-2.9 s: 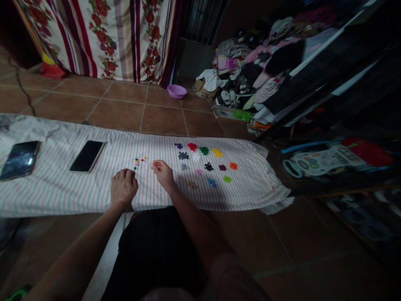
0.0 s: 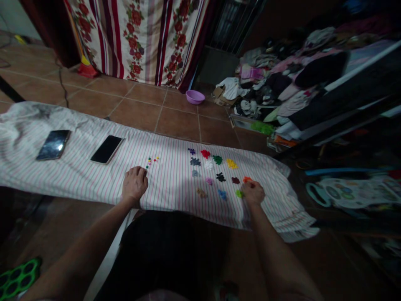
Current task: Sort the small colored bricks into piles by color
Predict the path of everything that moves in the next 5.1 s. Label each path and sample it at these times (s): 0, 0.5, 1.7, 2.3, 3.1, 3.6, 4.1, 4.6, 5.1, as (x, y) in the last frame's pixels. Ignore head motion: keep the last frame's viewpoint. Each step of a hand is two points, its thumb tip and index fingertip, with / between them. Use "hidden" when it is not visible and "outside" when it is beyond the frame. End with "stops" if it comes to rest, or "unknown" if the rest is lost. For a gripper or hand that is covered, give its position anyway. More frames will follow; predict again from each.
small red brick: (155, 160) (155, 160) (157, 162) (170, 159) (209, 151) (209, 151) hidden hidden hidden
right hand: (248, 184)/(246, 182) (208, 165)/(204, 163) (158, 163)/(155, 162) (171, 160)/(169, 158) (210, 153)/(207, 151) (211, 152)/(206, 151) unknown

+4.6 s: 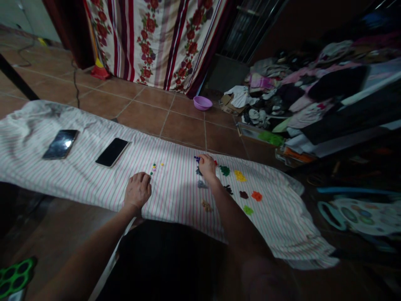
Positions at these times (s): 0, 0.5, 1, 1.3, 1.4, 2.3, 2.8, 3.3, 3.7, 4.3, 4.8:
small yellow brick: (163, 165) (163, 165) (163, 165) (163, 168) (163, 170) (169, 176) (171, 180) (178, 181) (228, 176) (246, 179) (245, 179)
right hand: (202, 160)/(196, 157) (175, 163)/(169, 161) (162, 167)/(160, 166) (163, 170)/(161, 169) (163, 172)/(161, 170) (168, 178)/(166, 176) (171, 182)/(170, 178) (177, 182)/(175, 179) (227, 178)/(224, 174) (250, 181)/(246, 177) (248, 181)/(244, 177)

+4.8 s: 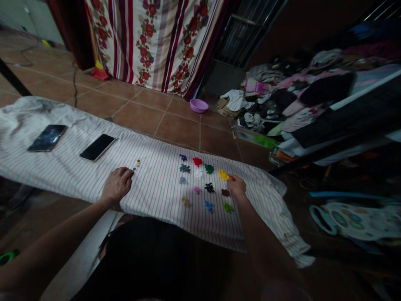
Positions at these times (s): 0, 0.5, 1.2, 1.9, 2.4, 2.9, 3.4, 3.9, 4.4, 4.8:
small pink brick: (137, 165) (137, 165) (137, 165) (140, 168) (150, 176) (173, 182) (202, 190) (200, 189) (200, 190) hidden
right hand: (231, 179)/(229, 176) (226, 174)/(222, 170) (144, 168)/(140, 165) (142, 168)/(140, 168) (150, 180)/(148, 178) (172, 184)/(170, 180) (205, 192)/(203, 188) (202, 192)/(199, 188) (203, 192)/(199, 188) (200, 184)/(198, 181)

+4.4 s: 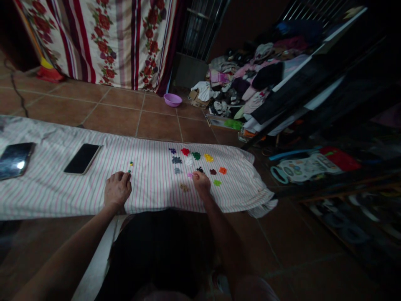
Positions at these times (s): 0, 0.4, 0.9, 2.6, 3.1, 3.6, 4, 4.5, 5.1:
small yellow brick: (131, 165) (131, 165) (131, 165) (148, 164) (159, 163) (188, 160) (210, 160) (212, 156) hidden
right hand: (196, 176)/(192, 174) (192, 171)/(190, 168) (152, 168)/(147, 166) (146, 165)/(144, 165) (160, 164)/(158, 162) (188, 162)/(186, 160) (211, 161)/(209, 159) (215, 158)/(212, 157) unknown

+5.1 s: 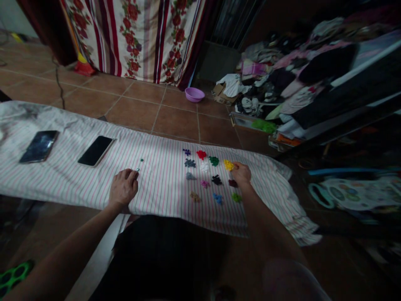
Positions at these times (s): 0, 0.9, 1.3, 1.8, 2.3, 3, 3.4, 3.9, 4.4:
small green brick: (138, 170) (138, 170) (138, 172) (153, 181) (169, 174) (216, 163) (221, 157) stops

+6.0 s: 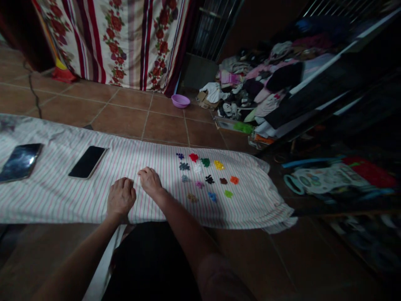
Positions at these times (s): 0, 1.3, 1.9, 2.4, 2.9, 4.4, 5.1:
small green brick: (139, 173) (204, 162) (210, 157) (206, 158) hidden hidden hidden
right hand: (140, 176)/(137, 176) (205, 164)/(202, 161) (212, 158)/(208, 156) (208, 158)/(204, 157) (209, 160)/(202, 156) (203, 158)/(201, 158) (210, 154)/(207, 156)

